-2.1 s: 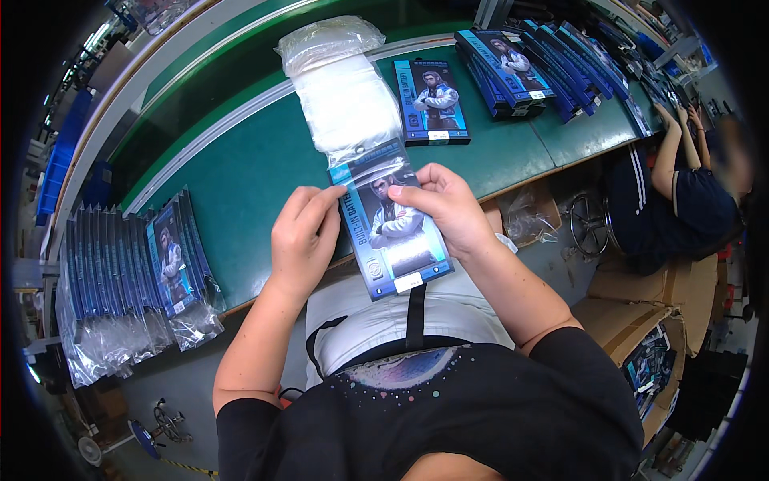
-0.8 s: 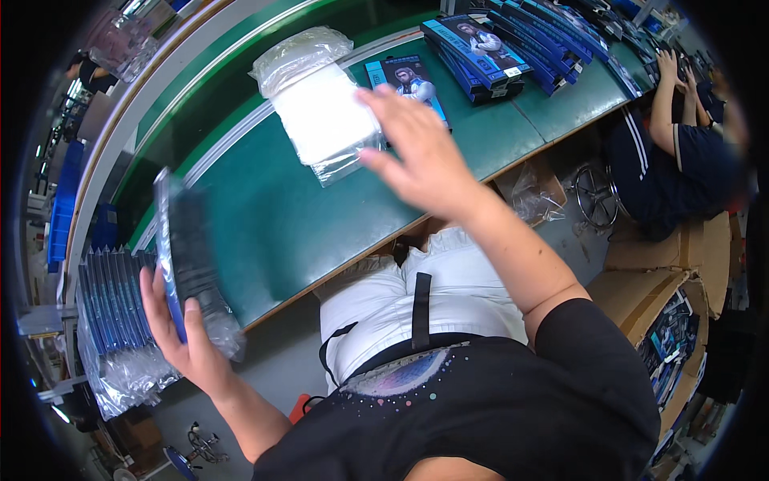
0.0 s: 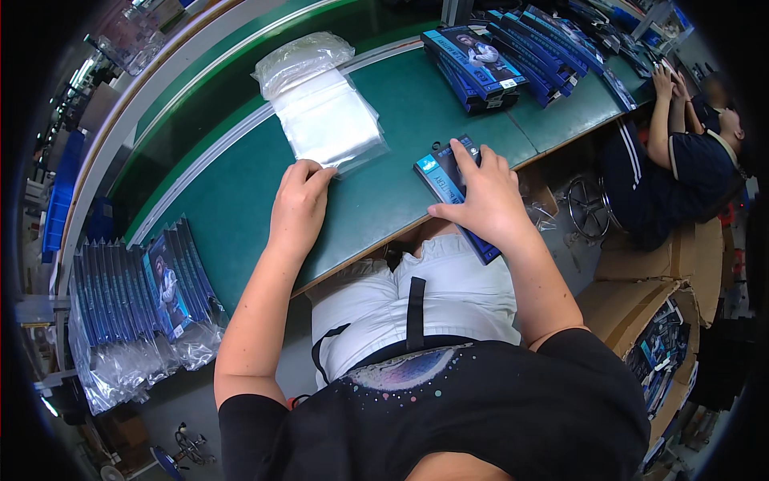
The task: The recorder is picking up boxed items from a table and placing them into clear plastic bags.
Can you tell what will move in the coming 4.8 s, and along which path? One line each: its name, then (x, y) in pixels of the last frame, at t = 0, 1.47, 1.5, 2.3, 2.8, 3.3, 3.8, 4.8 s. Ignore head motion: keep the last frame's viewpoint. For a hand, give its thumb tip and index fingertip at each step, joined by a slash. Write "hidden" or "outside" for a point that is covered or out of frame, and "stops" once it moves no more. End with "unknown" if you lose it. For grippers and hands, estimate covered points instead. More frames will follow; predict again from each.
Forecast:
blue product box: (464, 196) (379, 214) (378, 219) (416, 203) (167, 277) (161, 287) stops
blue product box: (476, 58) (476, 58) (476, 58) (476, 58) (475, 59) (454, 78) (442, 80) (394, 213)
clear plastic bag: (332, 123) (353, 168) (354, 173) (391, 221) (173, 301) (171, 314) stops
left hand: (325, 184)/(334, 169) (325, 209)/(330, 198) (316, 201)/(325, 192) (316, 209)/(361, 214) (193, 302)/(154, 285) (305, 174)/(304, 147) (318, 164)/(326, 148) (330, 163)/(336, 155)
right hand: (436, 207)/(462, 143) (389, 181)/(400, 188) (388, 183)/(401, 195) (346, 267)/(323, 236) (494, 53)/(516, 59) (476, 76)/(473, 75) (436, 113)/(457, 57) (401, 181)/(375, 167)

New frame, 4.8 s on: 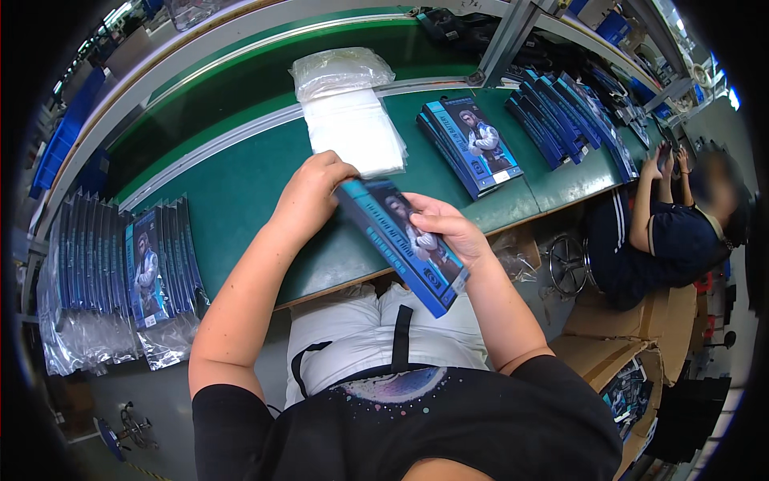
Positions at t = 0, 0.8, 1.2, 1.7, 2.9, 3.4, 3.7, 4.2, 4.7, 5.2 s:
blue product box: (402, 244) (389, 232) (387, 231) (327, 207) (149, 264) (137, 271) stops
blue product box: (476, 142) (476, 142) (476, 142) (476, 142) (466, 122) (456, 204) (387, 223) (393, 219) (393, 214) (381, 214)
clear plastic bag: (354, 138) (356, 140) (370, 171) (317, 179) (149, 297) (144, 303) stops
left hand: (346, 182)/(353, 175) (330, 190)/(338, 180) (331, 214)/(332, 196) (297, 193)/(316, 184) (211, 240)/(192, 211) (332, 172)/(343, 159) (333, 169)/(339, 161) (325, 159)/(325, 158) (314, 162)/(317, 157) (323, 187)/(333, 174)
right hand: (415, 215)/(390, 196) (394, 209)/(399, 176) (391, 215)/(404, 211) (370, 270)/(381, 181) (447, 148)/(490, 105) (458, 181)/(419, 182) (398, 198)/(372, 172) (398, 196)/(379, 176) (399, 188)/(376, 164) (390, 191)/(393, 176)

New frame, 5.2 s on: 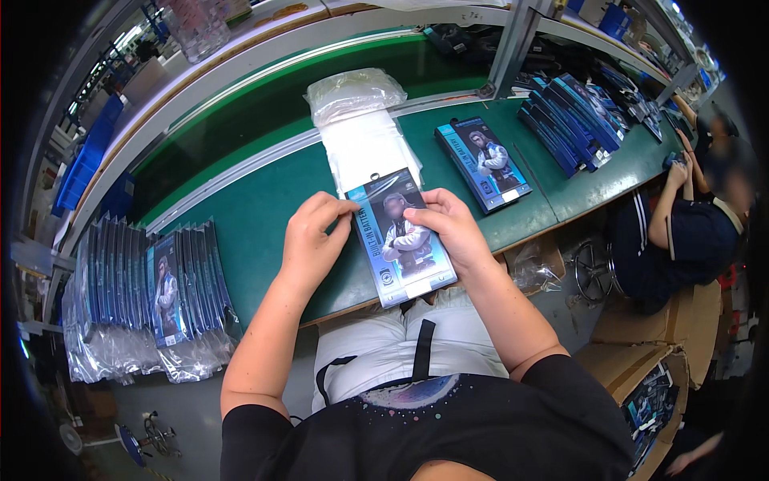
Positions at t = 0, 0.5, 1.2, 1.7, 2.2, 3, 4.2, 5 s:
blue product box: (400, 236) (352, 235) (352, 264) (135, 264) (159, 280) stops
blue product box: (485, 162) (485, 162) (485, 162) (485, 162) (483, 156) (487, 197) (398, 244) (349, 222)
clear plastic bag: (373, 166) (314, 208) (376, 301) (144, 300) (165, 311) stops
clear plastic bag: hidden hidden (368, 158) (368, 158) (368, 158) (372, 158) (374, 163) (323, 194)
left hand: (343, 212)/(351, 200) (330, 201)/(340, 189) (349, 242)/(374, 241) (169, 289)/(139, 260) (312, 239)/(308, 215) (358, 202)/(363, 180) (339, 203)/(349, 193) (328, 193)/(339, 183)
right hand: (408, 213)/(411, 198) (406, 288)/(402, 205) (393, 294)/(375, 295) (391, 275)/(372, 239) (437, 170)/(476, 127) (513, 169)/(455, 172) (401, 220)/(408, 183) (393, 273)/(399, 195)

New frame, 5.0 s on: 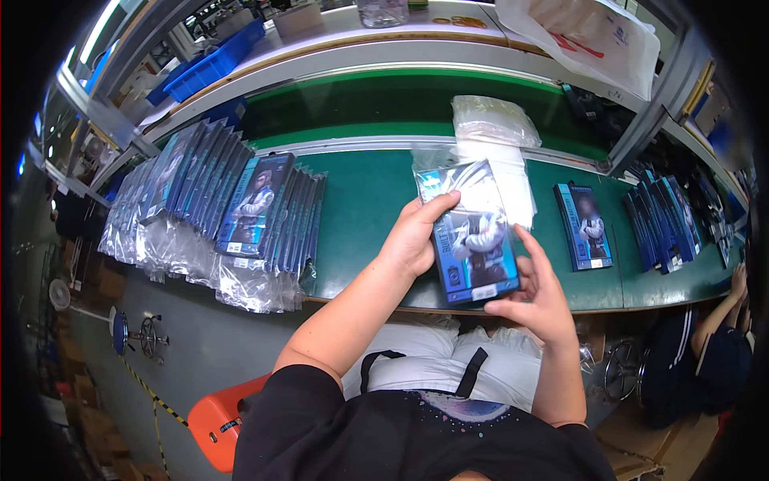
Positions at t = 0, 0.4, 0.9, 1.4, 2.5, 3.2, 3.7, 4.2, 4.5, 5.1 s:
blue product box: (470, 233) (601, 292) (278, 168) (259, 202) (259, 202) (259, 202) (259, 202) (259, 202) hidden hidden
blue product box: (585, 225) (585, 225) (585, 225) (573, 233) (501, 281) (479, 277) (530, 270) (517, 281) (289, 156) (236, 188)
stack of blue product boxes: (661, 222) (661, 222) (661, 222) (661, 222) (661, 222) (661, 222) (661, 222) (661, 222) (661, 222) (644, 231)
clear plastic bag: (457, 198) (599, 303) (284, 213) (248, 233) (248, 233) (248, 233) (248, 233) (248, 233) hidden hidden
clear plastic bag: hidden (501, 192) (501, 192) (501, 192) (499, 188) (479, 224) (532, 299) (510, 292) (295, 200) (236, 211)
left hand: (465, 200)/(473, 196) (528, 303)/(541, 291) (259, 240)/(252, 185) (436, 245)/(446, 221) (462, 219)/(466, 216) (459, 212)/(466, 211) (503, 268)/(520, 287) (439, 262)/(461, 252) (290, 215)/(284, 170) (268, 226)/(237, 199)
right hand: (492, 293)/(518, 228) (607, 301)/(623, 283) (563, 259)/(567, 236) (557, 241)/(594, 222) (521, 259)/(515, 234) (504, 267)/(508, 281) (565, 293)/(569, 273) (451, 339)/(462, 298) (651, 289)/(676, 261) (692, 244)/(682, 242)

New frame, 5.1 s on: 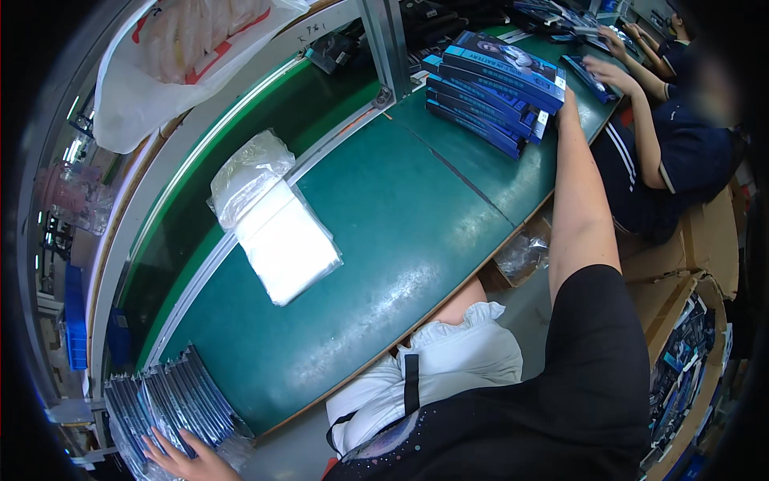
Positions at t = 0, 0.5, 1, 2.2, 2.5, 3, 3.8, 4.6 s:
blue product box: (507, 65) (471, 99) (435, 119) (342, 320) (354, 306) (337, 313) (311, 343) (255, 370)
stack of blue product boxes: (493, 99) (456, 132) (413, 163) stops
clear plastic bag: (168, 427) (181, 443) stops
clear plastic bag: (286, 243) (286, 243) (280, 240) (275, 245) (273, 247) (276, 268) (269, 324) (272, 403)
left hand: (185, 428)/(158, 428) (285, 316)/(276, 292) (289, 287)/(290, 279) (287, 283)/(286, 273) (281, 291)/(282, 279) (273, 306)/(275, 291) (260, 312)/(275, 296) (273, 412)/(255, 371)
right hand: (552, 68)/(541, 74) (525, 96)/(511, 96) (455, 109)/(481, 64) (333, 304)/(317, 269) (345, 288)/(329, 251) (329, 296)/(325, 244) (364, 382)/(343, 313) (338, 435)/(297, 412)

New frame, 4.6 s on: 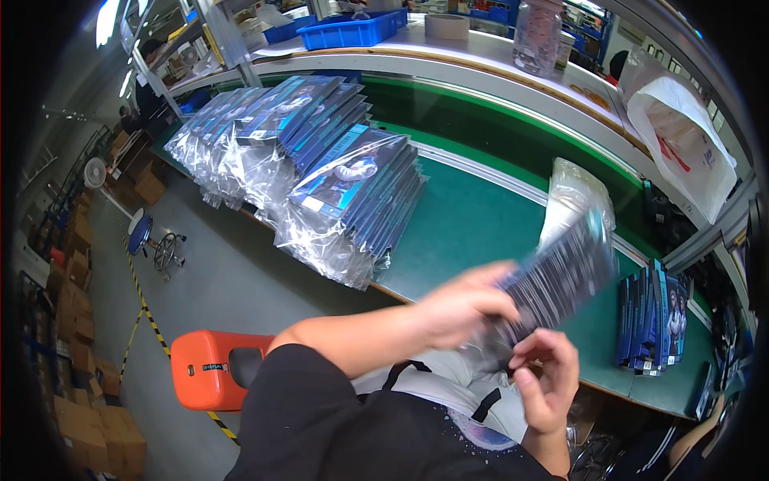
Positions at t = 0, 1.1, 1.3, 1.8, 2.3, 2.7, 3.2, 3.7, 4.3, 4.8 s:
blue product box: (553, 283) (365, 140) stops
blue product box: hidden hidden hidden (680, 289) (579, 338) (546, 317) (540, 329) (542, 317) (528, 302) (588, 340)
clear plastic bag: (529, 307) (345, 168) stops
clear plastic bag: hidden (571, 249) (567, 242) (564, 245) (572, 250) (574, 246) (568, 250) (570, 252) (537, 252) (581, 348)
left hand: (518, 310)/(534, 279) (547, 264)/(551, 258) (533, 261)/(535, 259) (551, 270)/(550, 269) (546, 264)/(552, 258) (534, 257)/(535, 255) (527, 250)/(528, 251) (530, 257)/(540, 252) (531, 251)/(540, 259) (560, 315)/(561, 345)
right hand: (516, 373)/(539, 332) (648, 282)/(683, 273) (636, 283)/(668, 266) (665, 309)/(694, 288) (600, 326)/(578, 306) (565, 306)/(556, 278) (556, 315)/(550, 285) (562, 305)/(569, 289) (535, 332)/(551, 305) (604, 349)/(603, 339)

